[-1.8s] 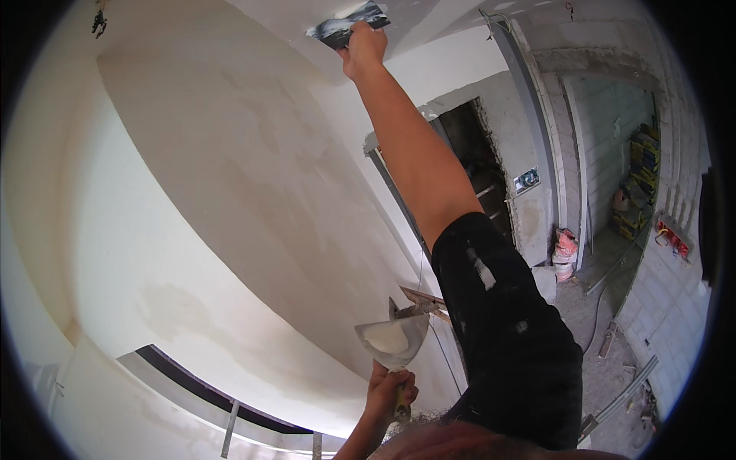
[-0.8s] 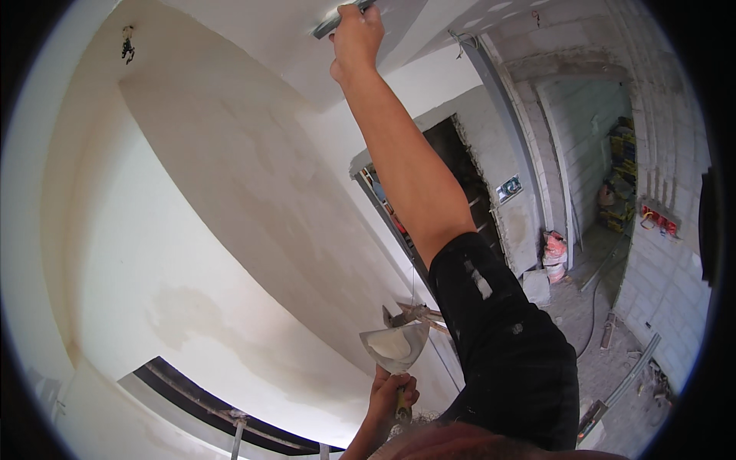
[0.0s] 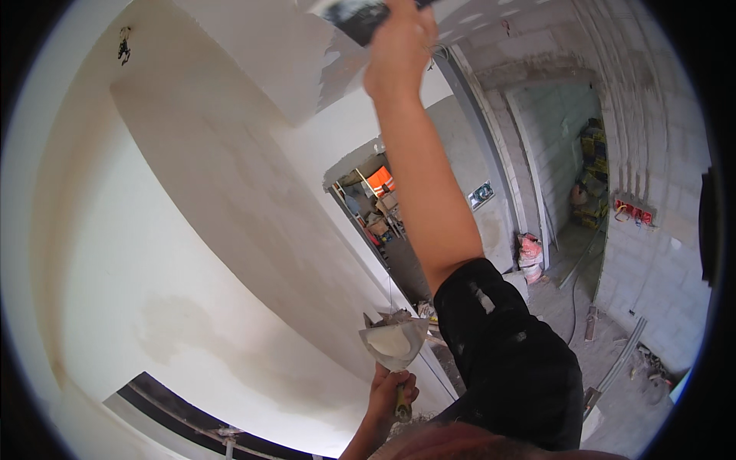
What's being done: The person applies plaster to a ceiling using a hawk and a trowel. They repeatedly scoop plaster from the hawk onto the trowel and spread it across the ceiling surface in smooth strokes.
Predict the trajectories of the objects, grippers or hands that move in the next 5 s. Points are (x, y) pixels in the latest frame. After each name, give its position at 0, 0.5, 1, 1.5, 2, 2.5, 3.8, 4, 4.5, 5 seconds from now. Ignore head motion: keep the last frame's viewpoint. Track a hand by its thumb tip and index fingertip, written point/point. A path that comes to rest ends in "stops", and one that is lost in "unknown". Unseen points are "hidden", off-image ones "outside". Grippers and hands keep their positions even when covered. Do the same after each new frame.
dark rectangular steel plastering blade: (366, 14) (331, 70) (314, 61) (314, 51) (317, 66) (304, 52) (314, 41) (304, 36) (346, 40) (424, 58)
wide putty knife with yellow-black handle: (396, 352) (396, 355) (393, 356) (395, 355) (395, 352) (396, 351) (399, 351) (400, 353) (409, 356) (389, 327)
left hand: (404, 377)/(396, 348) (405, 375)/(396, 353) (404, 376)/(392, 354) (406, 375)/(396, 353) (406, 370)/(395, 349) (407, 371)/(396, 348) (409, 371)/(401, 348) (409, 373)/(402, 349) (413, 380)/(411, 351) (386, 351)/(395, 323)
right hand: (384, 7)/outside (340, 67)/(340, 63) (320, 57)/(319, 53) (330, 29)/(320, 31) (325, 61)/(322, 59) (321, 35)/(313, 37) (324, 31)/(319, 31) (321, 20)/(315, 21) outside (471, 57)/(437, 43)

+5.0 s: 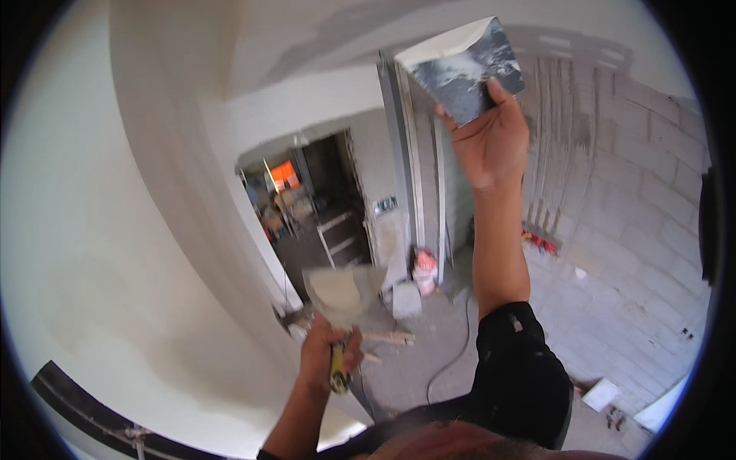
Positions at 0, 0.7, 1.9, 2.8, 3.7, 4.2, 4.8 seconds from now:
dark rectangular steel plastering blade: (462, 69) (448, 257) (411, 272) (286, 42) (304, 13) outside outside
wide putty knife with yellow-black handle: (342, 308) (376, 304) (387, 330) (337, 349) (350, 357) (370, 358) (385, 358)
left hand: (341, 333)/(346, 305) (360, 336)/(369, 282) (366, 361)/(376, 314) (339, 362)/(336, 348) (351, 372)/(349, 356) (369, 376)/(370, 358) (381, 377)/(384, 356)
right hand: (500, 85)/(479, 64) (430, 282)/(425, 262) (430, 281)/(417, 281) (290, 44)/(289, 41) (318, 8)/(310, 7) outside (534, 5)/outside

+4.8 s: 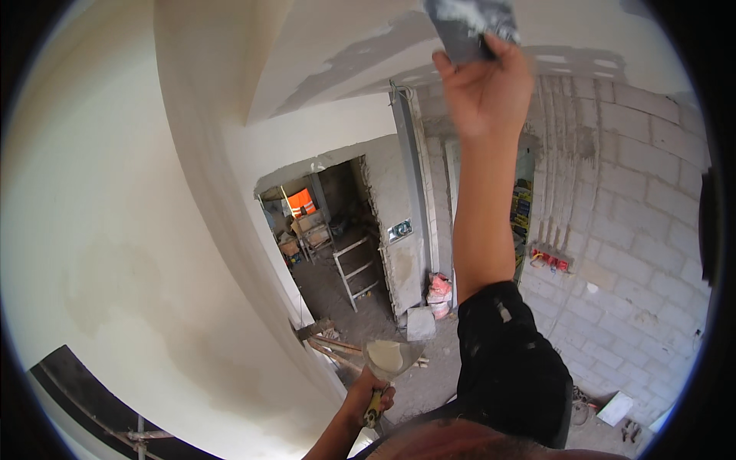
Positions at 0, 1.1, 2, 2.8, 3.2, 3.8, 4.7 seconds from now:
dark rectangular steel plastering blade: (471, 23) (313, 74) (341, 45) outside outside (481, 265) (428, 267)
wide putty knife with yellow-black handle: (388, 367) (356, 359) (366, 365) (387, 377) (393, 380) (390, 344) (360, 323)
left hand: (384, 384)/(387, 365) (355, 371)/(353, 359) (365, 382)/(366, 368) (379, 395)/(386, 376) (381, 397)/(392, 377) (366, 367)/(390, 329) (343, 346)/(356, 307)
right hand: (492, 35)/(480, 22) (321, 75)/(317, 73) (358, 42)/(349, 40) outside outside (494, 283)/(484, 259) (430, 280)/(423, 269)

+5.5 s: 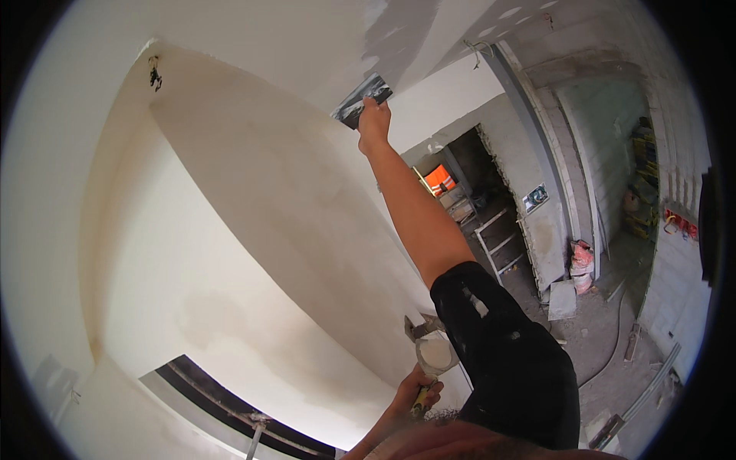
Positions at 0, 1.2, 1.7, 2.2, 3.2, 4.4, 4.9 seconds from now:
dark rectangular steel plastering blade: (362, 100) (322, 51) (252, 19) (463, 70) (434, 161) (352, 43) (308, 18)
wide putty knife with yellow-black handle: (435, 360) (428, 377) (423, 390) (421, 373) (413, 332) (419, 363) (415, 376)
left hand: (429, 377)/(437, 356) (426, 392)/(434, 373) (423, 402)/(434, 384) (407, 395)/(424, 370) (402, 354)/(413, 325) (409, 382)/(422, 360) (407, 396)/(421, 372)
right hand: (365, 97)/(366, 92) (323, 44)/(322, 44) outside (483, 114)/(486, 87) (439, 175)/(438, 171) (353, 38)/(352, 36) outside

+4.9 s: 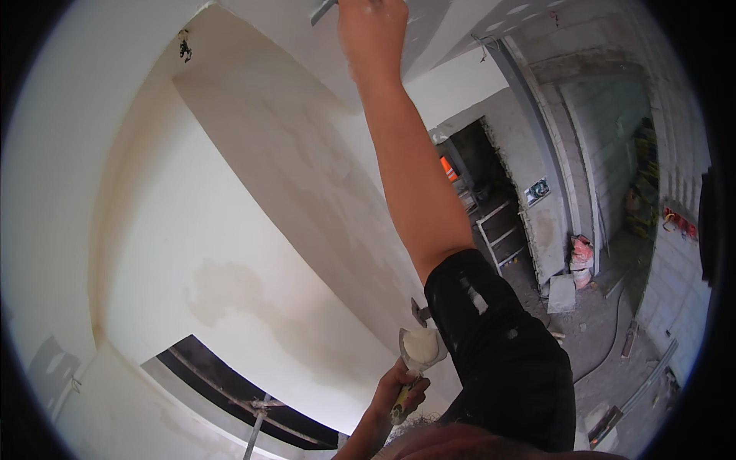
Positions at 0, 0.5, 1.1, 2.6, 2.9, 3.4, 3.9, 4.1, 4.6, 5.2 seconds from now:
dark rectangular steel plastering blade: (325, 9) (313, 10) (373, 76) (323, 60) (311, 53) (287, 44) (410, 135) (454, 179) (521, 262) (445, 305)
wide putty knife with yellow-black handle: (420, 355) (424, 354) (432, 352) (433, 359) (433, 363) (433, 368) (437, 370) (442, 368) (439, 352) (444, 335)
left hand: (412, 375)/(425, 352) (416, 373)/(430, 353) (424, 368)/(435, 351) (425, 377)/(437, 359) (424, 381)/(437, 362) (423, 384)/(438, 368) (424, 386)/(441, 372) (426, 384)/(443, 370) (417, 370)/(444, 349) (422, 354)/(442, 327)
right hand: outside outside (380, 75)/(379, 73) (329, 52)/(325, 54) (318, 42)/(312, 45) (285, 16)/(274, 24) outside/(213, 4) outside (534, 281)/(531, 258) (482, 328)/(468, 314)

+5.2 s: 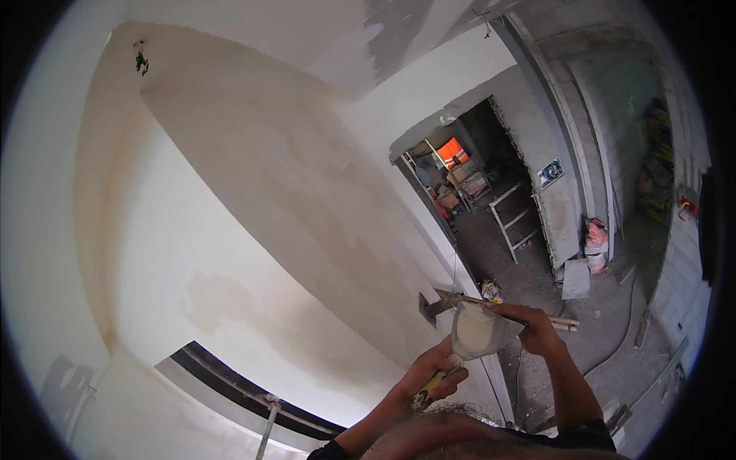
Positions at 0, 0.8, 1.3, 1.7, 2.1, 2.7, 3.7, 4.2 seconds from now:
dark rectangular steel plastering blade: (474, 301) (359, 66) (336, 44) (303, 25) outside (588, 278) (514, 370) (582, 324)
wide putty knife with yellow-black handle: (475, 338) (461, 334) (457, 340) (460, 344) (466, 343) (463, 324) (494, 354) (492, 382)
left hand: (451, 361)/(472, 328) (449, 356)/(463, 328) (445, 363)/(461, 338) (447, 366)/(467, 348) (449, 366)/(467, 345) (462, 348)/(466, 321) (466, 370)/(483, 346) (453, 393)/(497, 369)
right hand: (513, 326)/(498, 312) (365, 65)/(360, 66) (338, 41)/(335, 40) (319, 14)/(309, 13) outside (607, 292)/(601, 276) (530, 368)/(521, 357) (566, 359)/(585, 321)

